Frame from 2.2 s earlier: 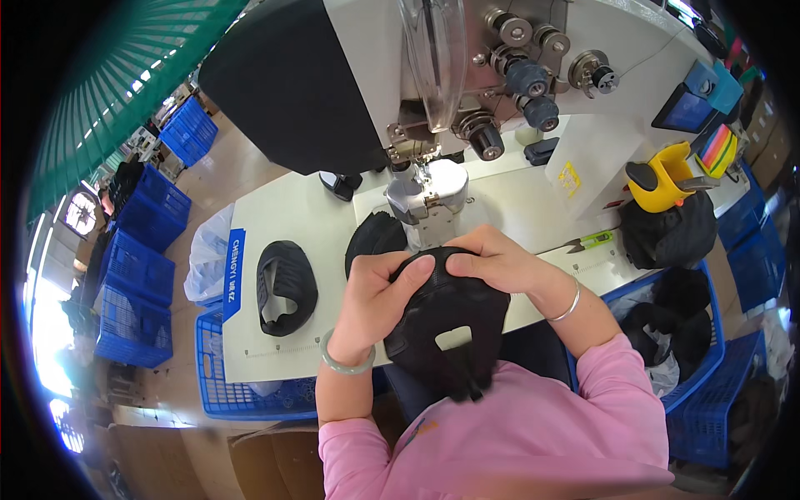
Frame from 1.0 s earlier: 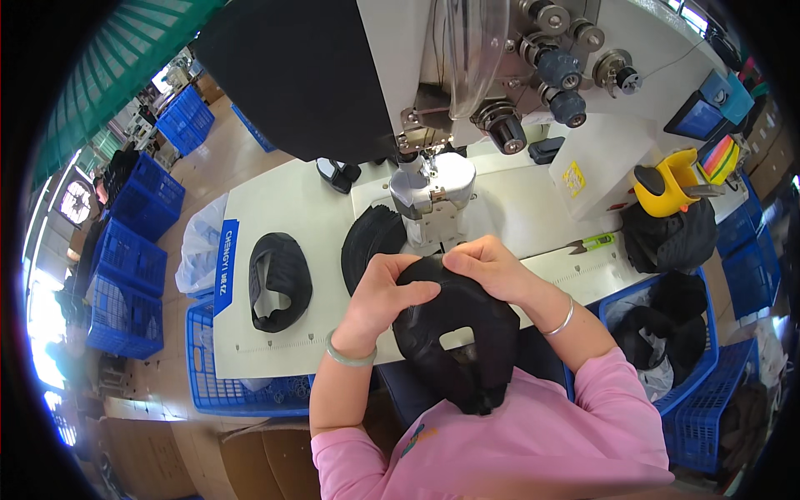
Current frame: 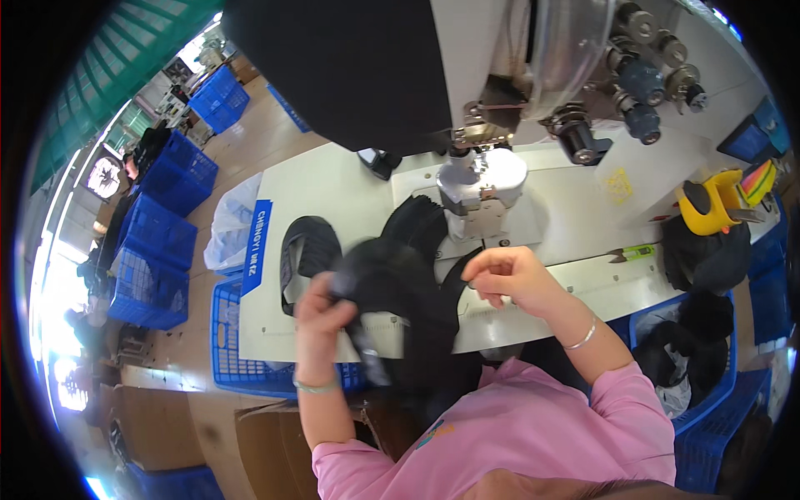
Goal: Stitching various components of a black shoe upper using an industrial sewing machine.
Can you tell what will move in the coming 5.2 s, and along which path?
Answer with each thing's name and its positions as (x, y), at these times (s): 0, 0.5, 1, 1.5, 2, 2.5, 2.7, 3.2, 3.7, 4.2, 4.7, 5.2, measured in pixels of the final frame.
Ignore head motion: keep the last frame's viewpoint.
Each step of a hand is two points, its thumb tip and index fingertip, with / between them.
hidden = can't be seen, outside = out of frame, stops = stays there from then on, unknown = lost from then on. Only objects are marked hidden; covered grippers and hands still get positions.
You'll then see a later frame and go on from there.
black shoe upper: (395, 315) (296, 257) (303, 257) stops
curved black fabric strip: (455, 285) (455, 285) (464, 301) (499, 352) (516, 380) (524, 376) (521, 375) (520, 372) (522, 360) (514, 367) (524, 356) (507, 352)
left hand: (349, 301)/(343, 269) (267, 232)/(260, 230) (468, 299)/(459, 283) (469, 320)/(455, 348) (485, 342)/(471, 369) (491, 342)/(476, 368) (493, 343)/(479, 368) (492, 341)/(478, 364) (495, 339)/(476, 358) (489, 341)/(469, 361) (485, 336)/(468, 357) (472, 328)/(451, 353)
right hand: (478, 276)/(473, 277) (460, 354)/(446, 328) (474, 361)/(463, 352) (494, 351)/(501, 336) (534, 292)/(530, 297) (509, 317)/(512, 318) (506, 311)/(510, 313) (508, 314)/(513, 314) (507, 317)/(511, 314) (524, 307)/(530, 307) (500, 316)/(503, 310) (526, 318)/(531, 317)

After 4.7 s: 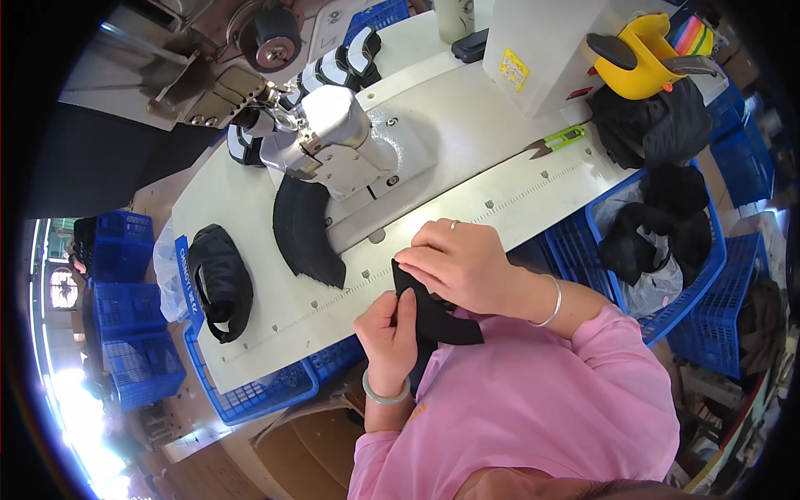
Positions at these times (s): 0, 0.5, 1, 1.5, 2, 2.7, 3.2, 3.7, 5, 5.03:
curved black fabric strip: (429, 317) (417, 314) (397, 307) (379, 299) (344, 299) (355, 284) (276, 258) (297, 213) (303, 210) (303, 210)
black shoe upper: (652, 125) (652, 125) (652, 125) (652, 125) (652, 125) (484, 240) (379, 165) (368, 157) stops
left hand: (409, 291)/(399, 319) (392, 287)/(381, 320) (359, 282)/(367, 318) (333, 282)/(350, 308) (300, 282)/(309, 270) (343, 259)/(322, 239) (291, 237)/(261, 209) (331, 192)/(317, 164) (322, 178)/(316, 156) (323, 179)/(317, 157)
right hand: (411, 266)/(409, 260) (445, 257)/(449, 255) (451, 301)/(450, 305) (454, 306)/(459, 306) (634, 162)/(655, 137) (522, 221)/(490, 212) (417, 173)/(380, 161) (402, 167)/(364, 156) (398, 150)/(350, 152) (400, 148)/(351, 152)

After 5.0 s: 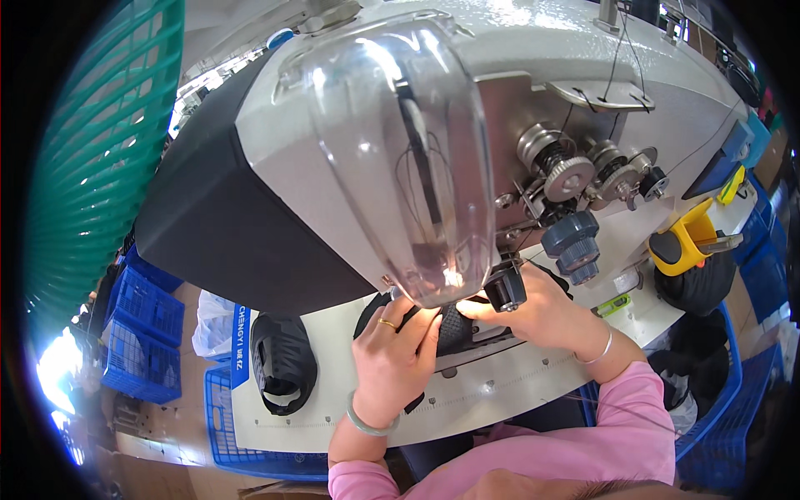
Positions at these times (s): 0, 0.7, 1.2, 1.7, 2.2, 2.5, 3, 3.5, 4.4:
curved black fabric strip: (410, 345) (411, 353) (411, 349) (410, 344) (410, 345) (409, 344) (419, 347) (410, 348) (424, 356)
black shoe upper: (472, 315) (474, 321) (475, 318) (473, 308) (481, 303) stops
left hand: (431, 324)/(434, 306) (415, 317)/(418, 302) (424, 323)/(430, 303) (424, 316)/(430, 296) (425, 317)/(426, 296) (425, 315)/(427, 294) (425, 311)/(424, 296) (417, 307)/(415, 294) (431, 321)/(427, 301)
right hand: (494, 311)/(462, 311) (495, 314)/(464, 308) (485, 311)/(460, 305) (492, 306)/(468, 297) (467, 344)/(456, 309) (464, 334)/(458, 307) (464, 322)/(464, 306) (463, 326)/(459, 306) (465, 311)/(470, 301)

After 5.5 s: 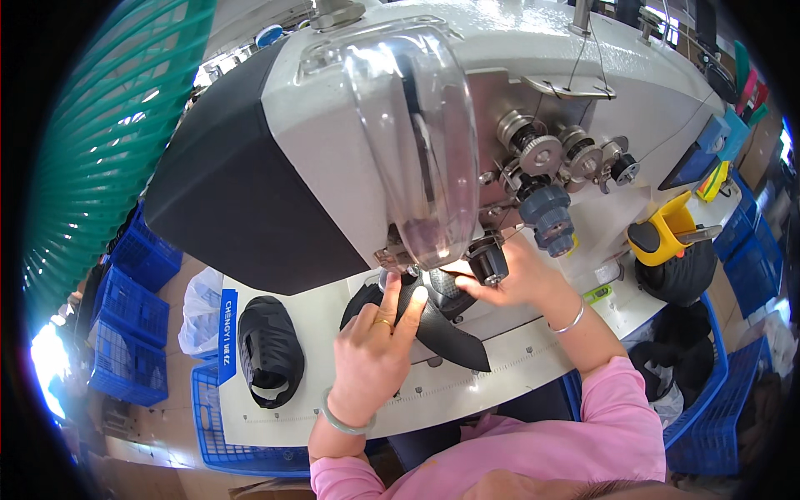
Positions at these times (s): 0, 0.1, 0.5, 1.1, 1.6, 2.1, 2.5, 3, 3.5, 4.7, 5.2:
curved black fabric strip: (440, 334) (443, 331) (433, 301) (449, 327) (455, 319) (436, 291) (453, 318) (450, 311) (427, 305) (445, 309) (443, 306)
left hand: (398, 325)/(419, 295) (399, 327)/(418, 295) (395, 316)/(401, 289) (407, 324)/(417, 298) (410, 316)/(420, 293) (402, 306)/(404, 288) (409, 313)/(418, 297) (406, 313)/(416, 289) (402, 293)/(400, 280) (405, 309)/(417, 291) (408, 309)/(414, 292)
right hand: (464, 285)/(465, 272) (465, 307)/(455, 283) (474, 304)/(444, 292) (463, 324)/(445, 306) (461, 319)/(450, 298) (471, 309)/(446, 302) (459, 317)/(446, 302) (457, 309)/(450, 295) (476, 306)/(434, 297) (461, 307)/(449, 295) (466, 309)/(457, 300)

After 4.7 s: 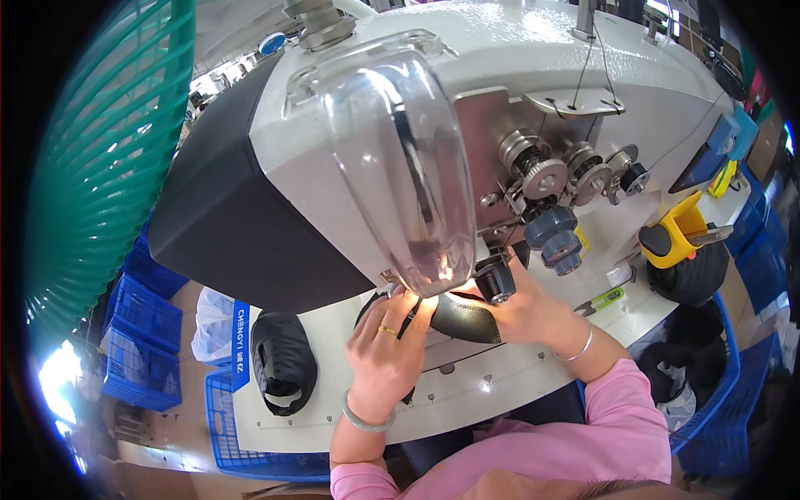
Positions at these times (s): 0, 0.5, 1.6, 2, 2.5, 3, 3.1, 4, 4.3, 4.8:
curved black fabric strip: (455, 317) (453, 315) (438, 315) (442, 320) (447, 319) (449, 314) (447, 316) stops
left hand: (415, 318)/(426, 301) (418, 318)/(424, 302) (408, 307)/(405, 295) (408, 309)/(409, 294) (416, 327)/(426, 307) (414, 322)/(425, 300) (413, 323)/(426, 302) (413, 321)/(421, 308) (412, 321)/(423, 308) (412, 318)/(426, 300)
right hand: (471, 315)/(459, 304) (476, 317)/(466, 308) (474, 322)/(451, 306) (467, 330)/(439, 302) (472, 327)/(444, 312) (464, 324)/(442, 312) (464, 326)/(442, 311) (469, 338)/(446, 319) (470, 338)/(454, 320) (465, 335)/(457, 321)

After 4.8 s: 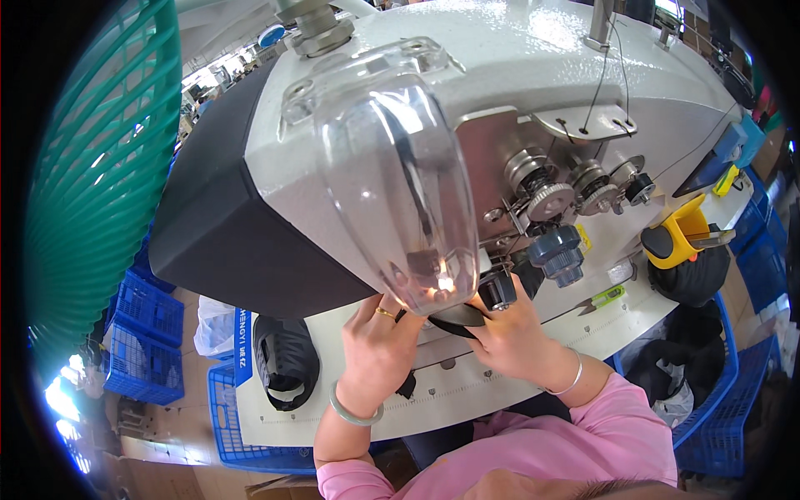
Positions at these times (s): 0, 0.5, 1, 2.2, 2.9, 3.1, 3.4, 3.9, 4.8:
left hand: (415, 314)/(428, 297) (420, 293)/(415, 286) (410, 317)/(427, 302) (412, 327)/(429, 305) (414, 313)/(424, 295) (415, 324)/(426, 301) (414, 317)/(428, 299) (409, 318)/(427, 297) (415, 299)/(416, 287)
right hand: (467, 332)/(459, 318) (447, 333)/(438, 308) (470, 335)/(447, 316) (473, 328)/(456, 315) (457, 334)/(443, 312) (464, 334)/(448, 315) (465, 332)/(447, 313) (463, 329)/(457, 317) (444, 327)/(436, 303)

